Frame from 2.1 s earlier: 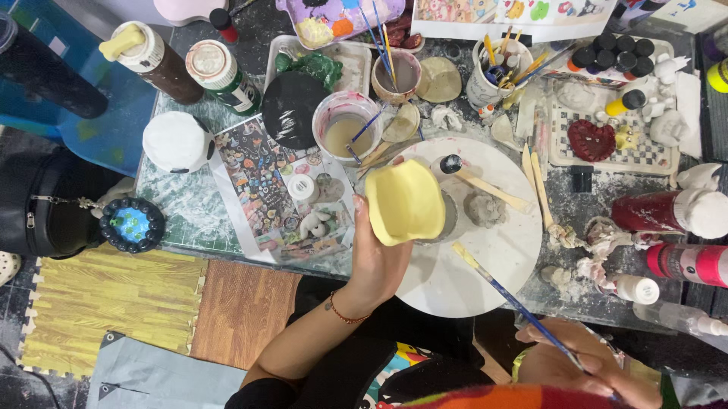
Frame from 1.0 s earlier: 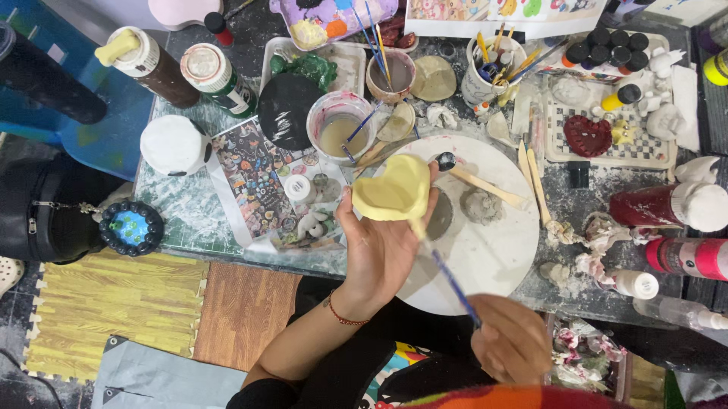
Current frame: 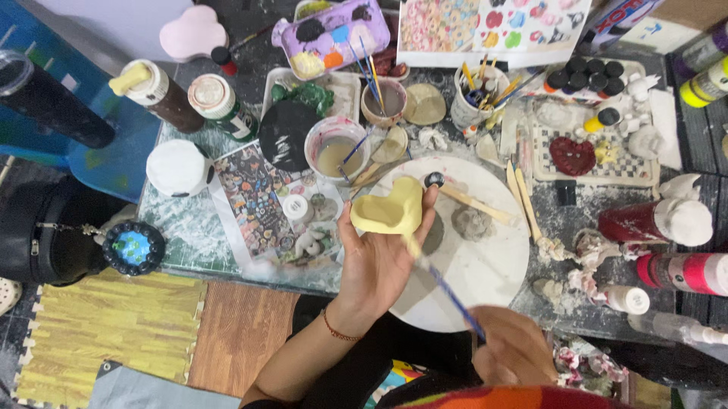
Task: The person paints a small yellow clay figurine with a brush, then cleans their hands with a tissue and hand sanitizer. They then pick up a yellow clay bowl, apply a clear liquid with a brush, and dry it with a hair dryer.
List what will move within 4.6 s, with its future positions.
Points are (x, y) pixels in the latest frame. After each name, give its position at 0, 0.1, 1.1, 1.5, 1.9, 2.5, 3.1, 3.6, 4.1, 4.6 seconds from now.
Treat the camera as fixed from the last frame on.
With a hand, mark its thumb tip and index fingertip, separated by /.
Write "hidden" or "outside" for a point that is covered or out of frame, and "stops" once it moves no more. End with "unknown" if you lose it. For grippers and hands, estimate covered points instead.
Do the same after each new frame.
yellow clay bowl: (389, 208) (388, 205) (388, 215) (385, 226) (395, 237) (399, 238) (397, 241) stops
blue-handled flat paintbrush: (450, 295) (457, 306) (493, 294) (504, 299) (477, 291) (485, 297) (492, 295) (519, 299) (472, 311) (467, 296)
left hand: (344, 197)/(409, 181) (344, 196)/(407, 178) (342, 213)/(394, 180) (347, 245)/(372, 178) (373, 267)/(382, 188) (401, 279)/(378, 199) (415, 288)/(382, 212) (384, 290)/(381, 204) (380, 286)/(385, 198) (378, 276)/(387, 193)
right hand: (493, 345)/(498, 325) (517, 346)/(517, 322) (527, 345)/(516, 324) (554, 342)/(542, 331) (517, 329)/(515, 307) (504, 330)/(515, 321) (517, 318)/(515, 303) (533, 329)/(538, 303) (513, 344)/(503, 321) (517, 329)/(505, 319)

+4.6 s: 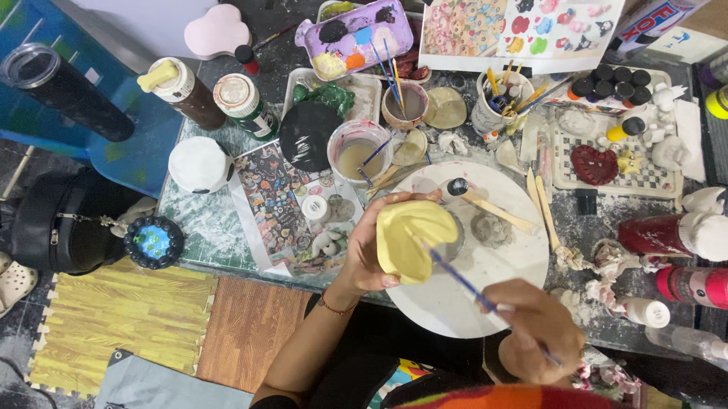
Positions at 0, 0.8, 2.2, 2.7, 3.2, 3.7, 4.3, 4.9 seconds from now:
yellow clay bowl: (413, 240) (401, 237) (403, 239) (404, 240) (379, 234) (361, 219) (361, 209) (363, 172)
blue-handled flat paintbrush: (483, 300) (470, 311) (478, 319) (470, 308) (537, 321) (524, 312) (433, 302) (458, 309)
left hand: (398, 277)/(407, 193) (388, 280)/(387, 192) (390, 281)/(396, 197) (378, 271)/(397, 193) (325, 235)/(405, 195) (336, 200)/(401, 196) (335, 201)/(401, 187) (312, 185)/(385, 151)
right hand: (534, 335)/(523, 326) (509, 347)/(510, 328) (543, 351)/(525, 328) (524, 350)/(499, 315) (634, 377)/(607, 342) (614, 358)/(582, 325) (470, 337)/(470, 338) (513, 348)/(508, 329)

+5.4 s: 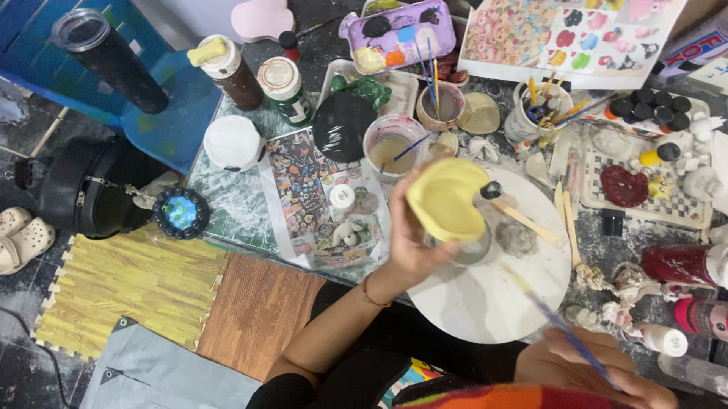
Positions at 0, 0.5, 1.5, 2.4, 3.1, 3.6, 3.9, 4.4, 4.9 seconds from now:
yellow clay bowl: (447, 200) (450, 232) (440, 223) (428, 228) (422, 222) (416, 222) (431, 237) (434, 242) (429, 236)
blue-handled flat paintbrush: (560, 327) (598, 328) (494, 281) (489, 314) (489, 283) (490, 317) (509, 279) (498, 287) (501, 290)
left hand: (460, 247)/(416, 173) (450, 280)/(426, 178) (433, 262)/(419, 169) (450, 270)/(407, 190) (447, 262)/(402, 199) (443, 266)/(394, 196) (447, 284)/(407, 190) (446, 288)/(409, 189) (443, 282)/(404, 187)
right hand: (615, 376)/(589, 337) (689, 393)/(655, 374) (536, 323)/(533, 315) (539, 340)/(542, 329) (517, 334)/(515, 329) (523, 376)/(528, 344) (580, 323)/(560, 302) (537, 339)/(528, 314) (567, 349)/(557, 319)

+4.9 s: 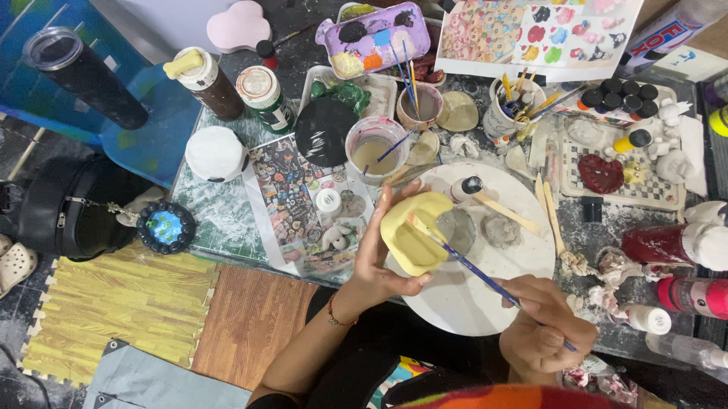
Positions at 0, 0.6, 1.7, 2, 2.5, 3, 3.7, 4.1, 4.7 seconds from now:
yellow clay bowl: (415, 233) (380, 223) (288, 139) (289, 139) (293, 141) (289, 143) (290, 150) (306, 163) (424, 245)
blue-handled flat paintbrush: (489, 282) (573, 267) (363, 43) (363, 39) (362, 41) (373, 40) (383, 66) (378, 66) hidden
left hand: (432, 278)/(388, 186) (359, 258)/(361, 186) (252, 150)/(283, 126) (255, 148)/(286, 127) (260, 150)/(291, 130) (255, 153)/(287, 128) (250, 163)/(283, 118) (245, 170)/(292, 123) (380, 229)/(433, 185)
right hand: (555, 335)/(545, 307) (612, 301)/(614, 283) (351, 42)/(350, 32) (356, 39)/(356, 34) (353, 40)/(353, 36) (377, 37)/(375, 37) (400, 82)/(389, 60) (414, 71)/(410, 52) (556, 280)/(564, 243)

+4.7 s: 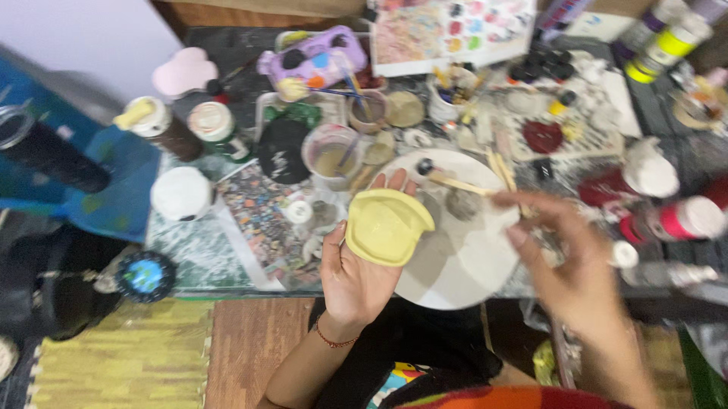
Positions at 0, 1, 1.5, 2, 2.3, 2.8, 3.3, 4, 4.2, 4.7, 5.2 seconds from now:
yellow clay bowl: (387, 227) (552, 328) (563, 342) (613, 307) (627, 290) (620, 274) (613, 266) (632, 260) (634, 264) (633, 261) (641, 264)
left hand: (344, 220)/(384, 174) (517, 320)/(550, 290) (523, 307)/(561, 320) (570, 273)/(613, 286) (582, 257)/(624, 269) (573, 244)/(614, 253) (570, 239)/(606, 246) (586, 233)/(623, 246) (588, 236)/(626, 249) (589, 237)/(625, 250) (598, 241)/(634, 252)
right hand: (506, 233)/(504, 199) (532, 371)/(586, 308) (543, 403)/(620, 332) (592, 369)/(585, 365) (611, 351)/(588, 352) (592, 335)/(580, 341) (578, 322)/(583, 317) (619, 333)/(617, 334) (614, 330)/(610, 341) (628, 336)/(629, 341) (633, 338)/(654, 357)

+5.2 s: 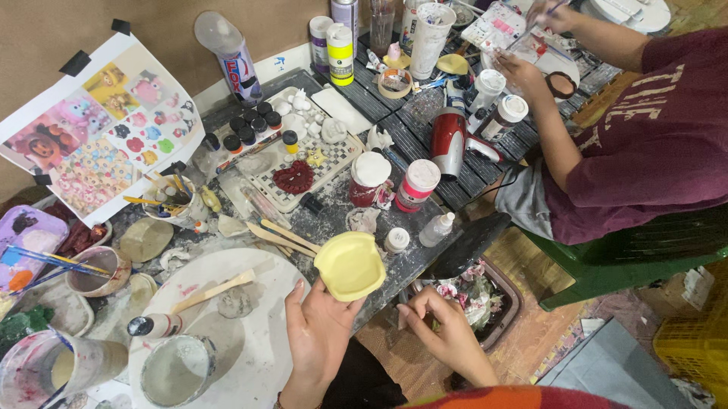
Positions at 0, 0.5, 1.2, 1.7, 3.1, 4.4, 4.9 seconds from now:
yellow clay bowl: (349, 266) (352, 258) (359, 248) (376, 244) (400, 204) (323, 320) (241, 376)
red and silver hair dryer: (450, 139) (450, 139) (450, 139) (450, 139) (448, 142) (553, 306) (438, 310)
left hand: (298, 280)/(346, 256) (303, 273)/(347, 248) (316, 266)/(352, 241) (335, 260)/(370, 238) (362, 221)/(391, 195) (260, 348)/(313, 304) outside/(223, 359)
right hand: (403, 313)/(421, 318) (409, 301)/(418, 298) (408, 277)/(412, 270) (404, 275)/(409, 267) (475, 159)/(484, 135) (559, 384)/(575, 343) (430, 361)/(471, 354)

